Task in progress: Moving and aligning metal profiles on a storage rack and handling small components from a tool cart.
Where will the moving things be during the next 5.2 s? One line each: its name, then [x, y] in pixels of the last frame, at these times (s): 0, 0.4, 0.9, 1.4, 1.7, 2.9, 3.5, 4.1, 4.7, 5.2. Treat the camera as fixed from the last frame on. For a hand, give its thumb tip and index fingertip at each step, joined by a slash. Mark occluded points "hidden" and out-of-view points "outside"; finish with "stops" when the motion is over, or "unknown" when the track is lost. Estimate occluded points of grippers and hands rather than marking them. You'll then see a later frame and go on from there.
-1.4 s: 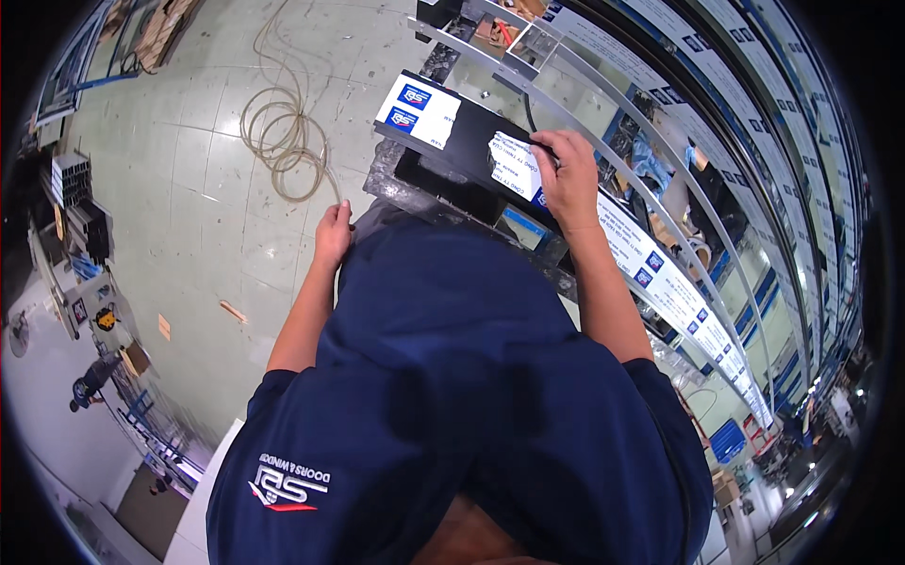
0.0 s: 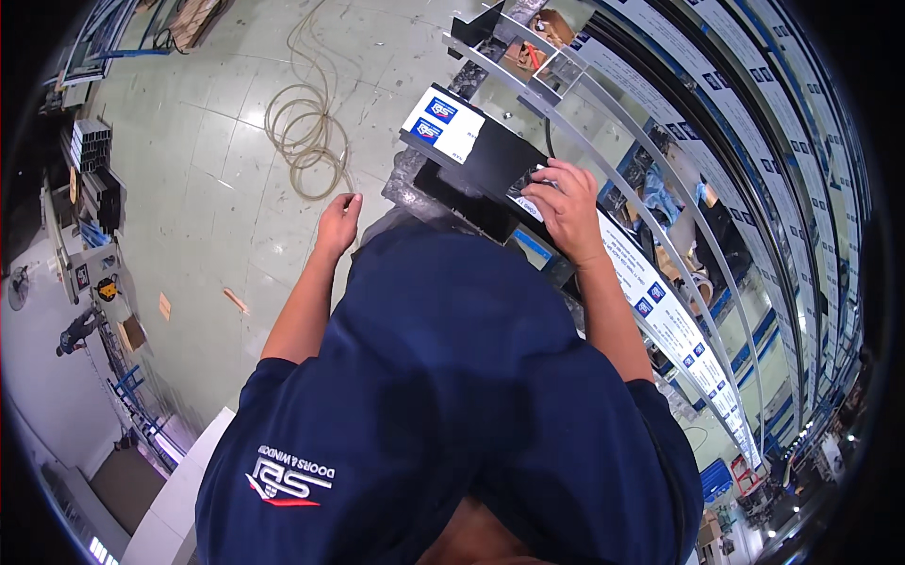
long silver aluminium jig frame: [629, 158] [629, 158] [629, 158] [629, 158] [629, 158] [629, 158] [629, 158] [631, 156] [612, 178] [592, 226]
left hand: [360, 195]/[355, 198] [370, 172]/[365, 173] [368, 182]/[362, 183] [367, 183]/[359, 181] [374, 178]/[366, 175] [350, 116]/[358, 119] outside/[443, 10] [488, 24]/[487, 41] [445, 62]/[460, 56] [405, 109]/[419, 87]
right hand: [534, 198]/[531, 190] [509, 203]/[522, 157] [519, 216]/[528, 174] [516, 216]/[528, 184] [508, 212]/[529, 185] [529, 220]/[557, 209] [651, 254]/[662, 261] [604, 180]/[614, 172] [595, 218]/[599, 213] [563, 248]/[564, 241]

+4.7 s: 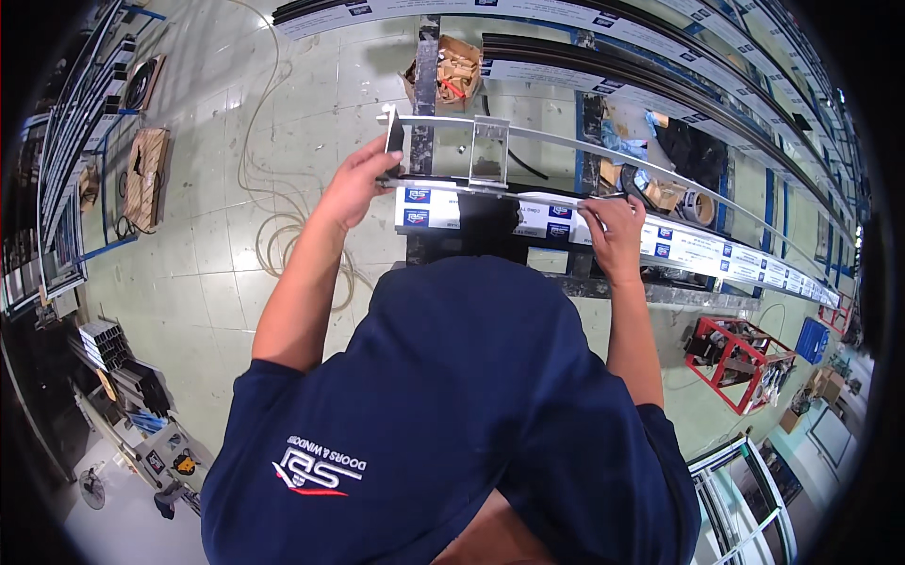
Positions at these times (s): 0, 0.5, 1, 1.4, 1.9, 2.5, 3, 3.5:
long silver aluminium jig frame: [580, 172] [582, 217] [579, 216] [567, 210] [567, 211] [569, 210] [570, 210] [562, 210]
left hand: [397, 153]/[404, 138] [387, 207]/[386, 181] [380, 213]/[380, 186] [389, 214]/[390, 176] [389, 205]/[398, 182] [396, 204]/[408, 194] [395, 209]/[412, 198] [408, 200]/[403, 187]
right hand: [584, 211]/[585, 205] [573, 248]/[571, 243] [569, 256]/[565, 250] [571, 250]/[571, 245] [569, 251]/[569, 244] [531, 247]/[555, 205] [512, 220]/[531, 171] [427, 153]/[414, 146]

